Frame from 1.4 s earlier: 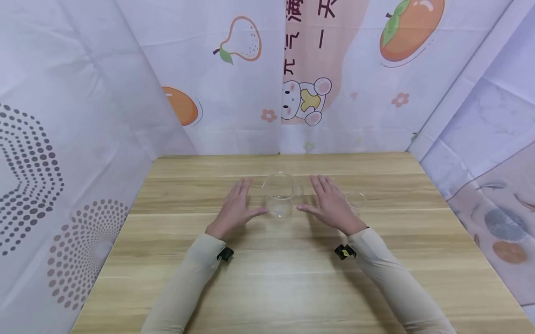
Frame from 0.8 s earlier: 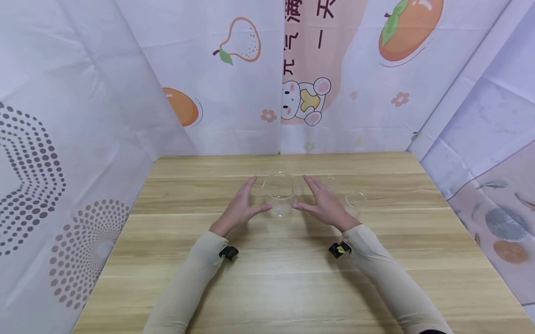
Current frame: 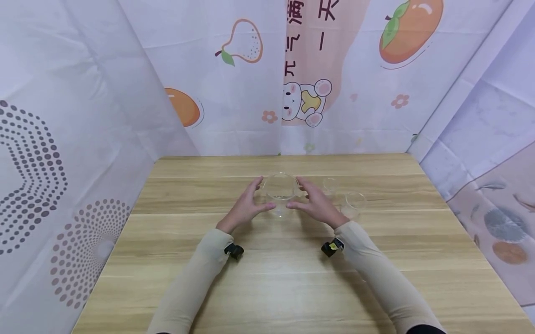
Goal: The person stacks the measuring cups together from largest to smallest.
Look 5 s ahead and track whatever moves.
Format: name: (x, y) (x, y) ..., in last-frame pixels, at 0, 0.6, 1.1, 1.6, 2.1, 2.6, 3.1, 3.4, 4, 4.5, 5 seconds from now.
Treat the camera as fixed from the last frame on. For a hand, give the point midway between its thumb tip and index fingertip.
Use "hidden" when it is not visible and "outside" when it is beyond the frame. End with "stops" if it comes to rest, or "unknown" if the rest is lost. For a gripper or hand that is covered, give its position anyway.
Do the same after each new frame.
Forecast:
large clear measuring cup: (280, 195) (281, 195) (281, 195) (281, 195) (280, 195) (282, 197) (284, 204) (287, 210) (290, 220) stops
left hand: (267, 191) (272, 191) (273, 192) (273, 192) (272, 193) (275, 195) (279, 201) (280, 209) (282, 219) stops
right hand: (290, 191) (287, 191) (286, 191) (284, 191) (285, 191) (287, 195) (291, 205) (293, 209) (295, 218) stops

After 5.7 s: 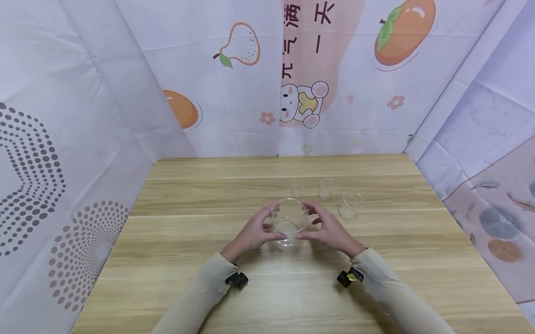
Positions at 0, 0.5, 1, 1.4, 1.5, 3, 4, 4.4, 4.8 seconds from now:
right hand: (297, 219) (306, 209) (318, 195) (327, 193) (328, 193) (350, 199) (349, 201) stops

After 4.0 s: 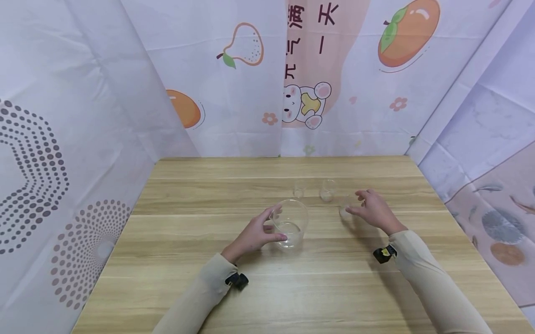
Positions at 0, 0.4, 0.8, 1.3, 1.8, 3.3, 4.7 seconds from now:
medium clear measuring cup: (352, 207) (349, 206) (347, 206) (342, 203) (339, 199) (315, 196) (297, 207)
right hand: (351, 202) (351, 202) (348, 200) (344, 197) (340, 193) (315, 193) (292, 205)

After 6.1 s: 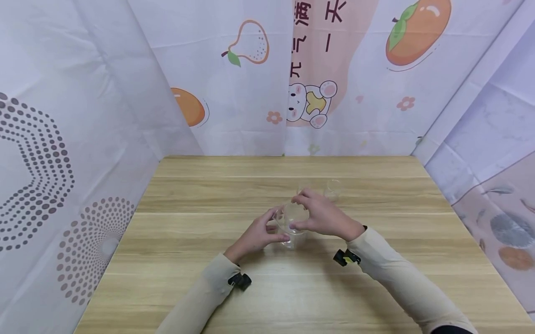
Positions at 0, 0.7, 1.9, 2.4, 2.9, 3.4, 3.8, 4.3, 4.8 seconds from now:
medium clear measuring cup: (296, 216) (290, 223) (289, 225) (289, 225) (289, 226) (290, 227) (293, 232) stops
right hand: (290, 217) (288, 221) (288, 226) (282, 226) (283, 228) (284, 230) (284, 224) (283, 219) (285, 214)

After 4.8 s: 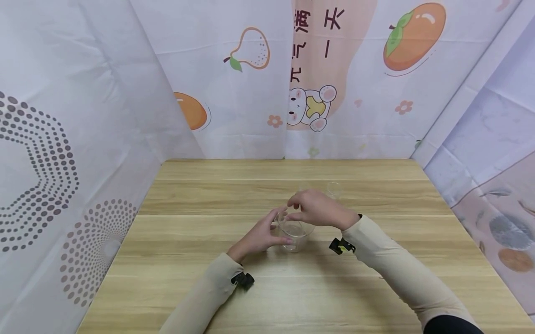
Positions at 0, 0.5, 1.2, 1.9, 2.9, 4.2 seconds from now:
right hand: (285, 215) (291, 209) (300, 202) (312, 189) (322, 184) (329, 186)

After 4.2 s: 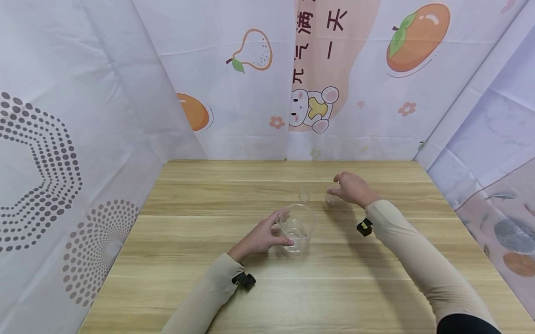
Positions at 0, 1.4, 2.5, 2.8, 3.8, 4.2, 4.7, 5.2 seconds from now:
small clear measuring cup: (333, 195) (334, 194) (334, 193) (334, 191) (336, 184) (337, 181) (335, 180) (331, 179)
right hand: (331, 187) (334, 190) (336, 188) (335, 187) (335, 179) (336, 176) (334, 175) (330, 175)

